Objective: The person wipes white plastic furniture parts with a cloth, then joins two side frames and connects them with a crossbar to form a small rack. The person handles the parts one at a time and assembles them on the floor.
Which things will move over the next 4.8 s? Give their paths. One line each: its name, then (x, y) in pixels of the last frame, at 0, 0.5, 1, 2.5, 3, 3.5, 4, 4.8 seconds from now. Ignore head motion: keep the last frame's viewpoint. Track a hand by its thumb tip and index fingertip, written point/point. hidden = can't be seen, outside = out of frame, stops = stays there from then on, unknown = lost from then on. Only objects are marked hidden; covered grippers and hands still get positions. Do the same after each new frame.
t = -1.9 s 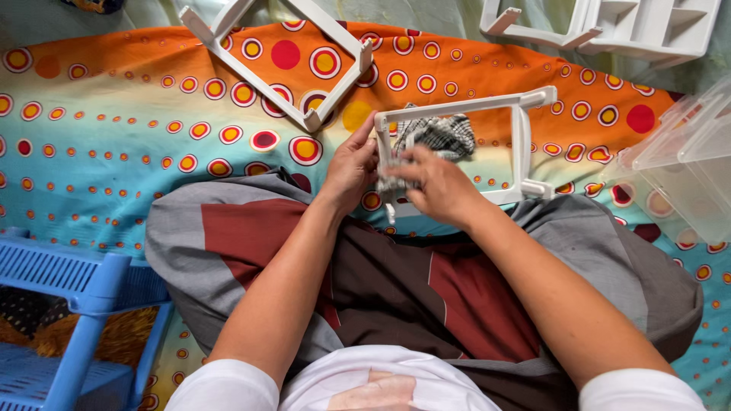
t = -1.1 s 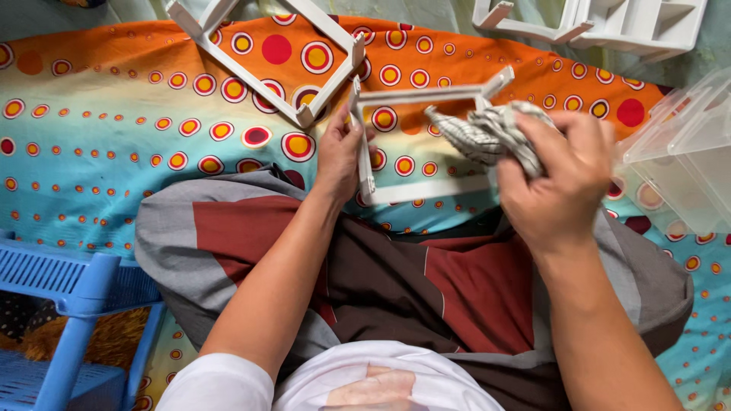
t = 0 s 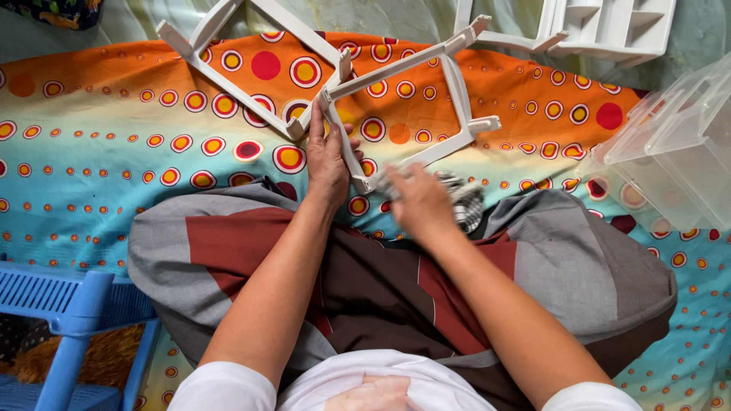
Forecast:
white plastic rack frame: (400, 114) (402, 119) (388, 100) (368, 83) (360, 76) (363, 87) (422, 81) (385, 89)
checkered cloth: (457, 200) (469, 196) (436, 194) (422, 210) (417, 206) (427, 198) (429, 199) (418, 204)
left hand: (337, 124)/(314, 99) (321, 119)/(319, 96) (406, 184)/(402, 156) (381, 174)/(381, 168) (373, 168)/(375, 161) (365, 163)/(368, 158) (345, 163)/(359, 142) (381, 169)/(378, 156)
right hand: (401, 202)/(386, 168) (473, 142)/(481, 138) (448, 152)/(445, 152) (425, 181)/(413, 153) (421, 182)/(418, 147) (444, 169)/(446, 140) (463, 142)/(455, 144) (406, 189)/(413, 174)

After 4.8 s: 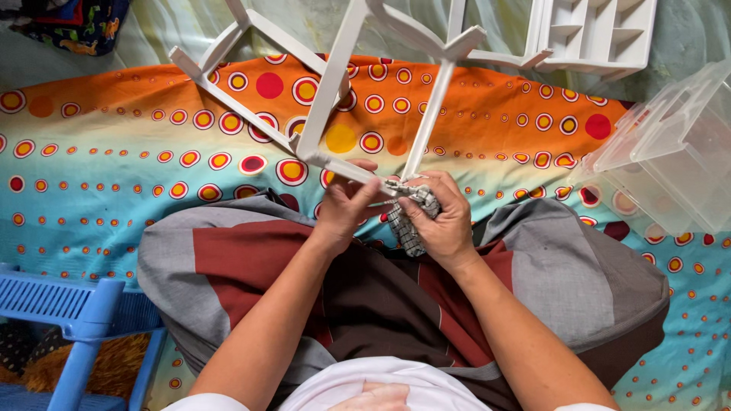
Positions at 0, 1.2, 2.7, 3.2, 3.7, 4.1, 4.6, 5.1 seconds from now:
white plastic rack frame: (377, 103) (398, 124) (407, 115) (326, 137) (301, 93) (345, 105) (345, 102) (395, 128)
checkered cloth: (411, 215) (451, 176) (446, 174) (426, 183) (414, 186) (400, 170) (416, 175) (472, 173)
left hand: (376, 180)/(373, 168) (363, 189)/(363, 177) (346, 168)/(370, 146) (392, 187)/(399, 184) (373, 176)/(374, 159) (374, 196)/(379, 182) (370, 194)/(376, 192) (385, 196)/(391, 204)
right hand: (399, 200)/(406, 185) (477, 134)/(492, 100) (488, 148)/(496, 140) (425, 174)/(430, 174) (407, 197)/(410, 179) (412, 200)/(387, 170) (420, 189)/(415, 148) (481, 173)/(513, 148)

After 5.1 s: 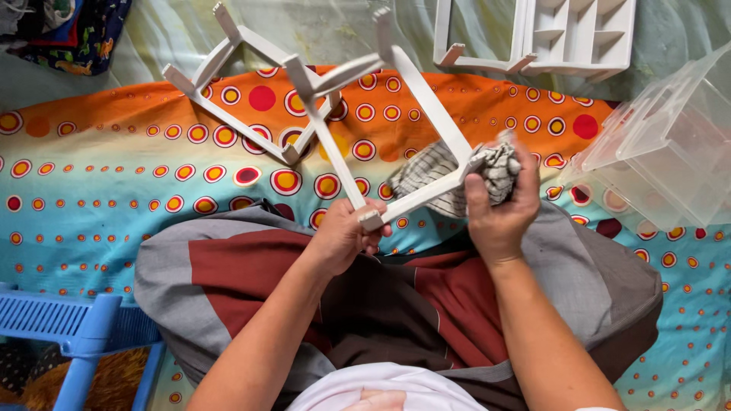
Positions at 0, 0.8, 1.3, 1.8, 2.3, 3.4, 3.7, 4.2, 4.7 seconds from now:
white plastic rack frame: (386, 135) (378, 173) (369, 169) (404, 163) (393, 148) (385, 122) (384, 123) (379, 115) (358, 94)
checkered cloth: (463, 177) (463, 204) (447, 185) (440, 183) (464, 189) (450, 188) (454, 182) (455, 188) (491, 180)
left hand: (379, 202)/(385, 210) (364, 183)/(390, 184) (346, 173)/(376, 174) (367, 164)/(412, 165) (324, 140)/(381, 156) (359, 198)/(368, 196) (360, 196)/(368, 196) (351, 191)/(356, 186) (340, 177)/(340, 164)
right hand: (471, 177)/(502, 151) (486, 187)/(489, 161) (452, 197)/(444, 161) (440, 193)/(442, 150) (472, 184)/(497, 152) (411, 218)/(390, 185) (416, 209)/(403, 168) (479, 165)/(491, 136) (510, 148)/(524, 135)

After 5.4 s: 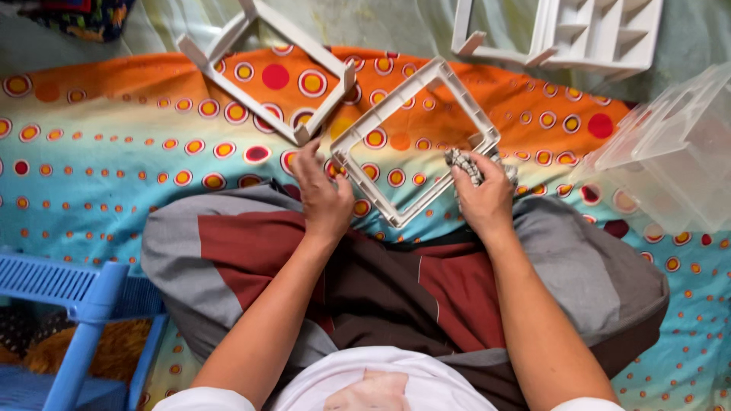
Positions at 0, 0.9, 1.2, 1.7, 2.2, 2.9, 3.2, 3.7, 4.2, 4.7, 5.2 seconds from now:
white plastic rack frame: (415, 143) (418, 139) (403, 138) (395, 137) (392, 137) (405, 116) (407, 98) (379, 107) (392, 109) (397, 106) (396, 104)
checkered cloth: (471, 168) (435, 196) (446, 200) (445, 203) (451, 178) (455, 214) (430, 218) (436, 217) (426, 214) (439, 212) (443, 221)
left hand: (339, 174)/(316, 142) (353, 185)/(354, 159) (337, 165)/(344, 153) (335, 160)/(339, 149) (337, 162)/(332, 140) (293, 91)/(279, 75) (381, 182)/(373, 156) (367, 166)/(368, 156) (375, 169)/(377, 153) (375, 168)/(377, 148) (352, 151)/(357, 128)
right hand: (455, 170)/(461, 157) (369, 197)/(353, 167) (402, 236)/(385, 207) (392, 234)/(377, 205) (442, 203)/(435, 175) (464, 167)/(458, 164) (442, 171)/(437, 175) (444, 187)/(452, 171) (429, 194)/(427, 176) (452, 176)/(456, 164) (448, 189)/(445, 173)

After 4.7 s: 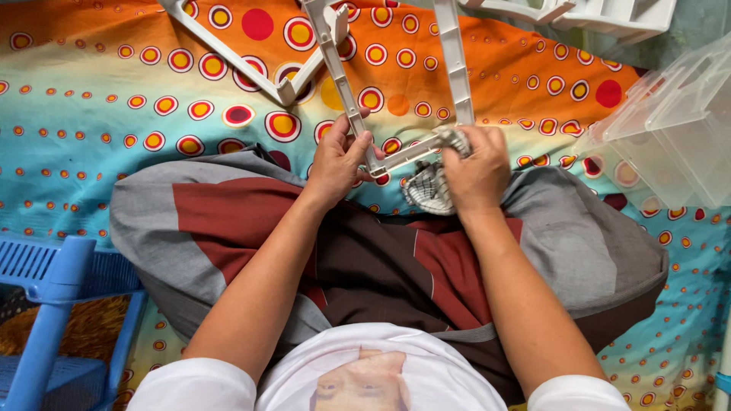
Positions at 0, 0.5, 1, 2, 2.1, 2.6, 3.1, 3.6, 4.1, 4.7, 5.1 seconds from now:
white plastic rack frame: (394, 63) (394, 60) (443, 49) (417, 89) (426, 94) (414, 92) (422, 100) (403, 60) (430, 116) (409, 115) (434, 98)
checkered cloth: (434, 180) (440, 190) (413, 189) (405, 192) (399, 188) (441, 186) (474, 167) (558, 124) (539, 113) (548, 106) (548, 106)
left hand: (369, 132)/(371, 111) (345, 112)/(350, 86) (395, 157)/(389, 136) (360, 130)/(360, 115) (359, 128)/(360, 110) (353, 128)/(354, 108) (357, 130)/(357, 107) (343, 119)/(344, 104) (343, 139)/(351, 121) (298, 129)/(303, 103) (295, 103)/(271, 80)
right hand: (450, 142)/(455, 130) (445, 156)/(443, 140) (427, 148)/(423, 147) (411, 168)/(410, 150) (406, 177)/(404, 157) (468, 147)/(478, 135) (509, 107)/(520, 95) (595, 87)/(619, 70) (563, 94)/(580, 101) (481, 115)/(476, 111) (500, 119)/(496, 113)

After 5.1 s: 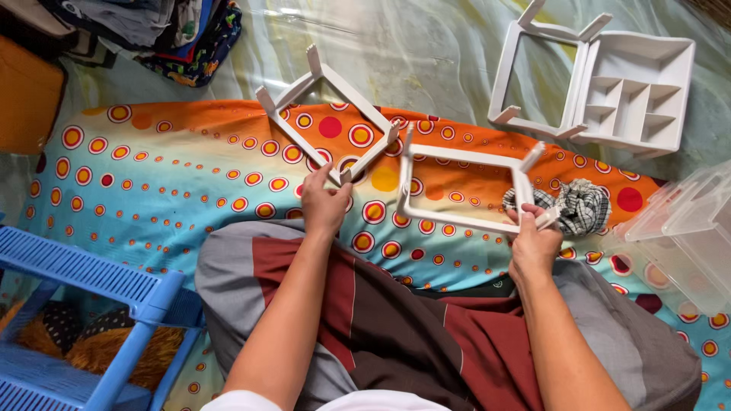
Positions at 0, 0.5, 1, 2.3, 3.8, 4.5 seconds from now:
white plastic rack frame: (466, 188) (452, 188) (460, 188) (320, 153) (348, 148) (344, 152)
white plastic rack frame: (331, 123) (319, 115) (406, 111) (469, 173) (441, 165) (441, 160)
left hand: (346, 184)/(329, 165) (330, 167)/(330, 161) (396, 225)/(404, 206) (246, 130)/(247, 134) (350, 198)/(359, 188) (372, 216)/(364, 186)
right hand: (527, 212)/(523, 206) (510, 213)/(527, 203) (466, 205)/(464, 187) (485, 230)/(481, 225) (438, 220)/(431, 230) (662, 382)/(649, 386)

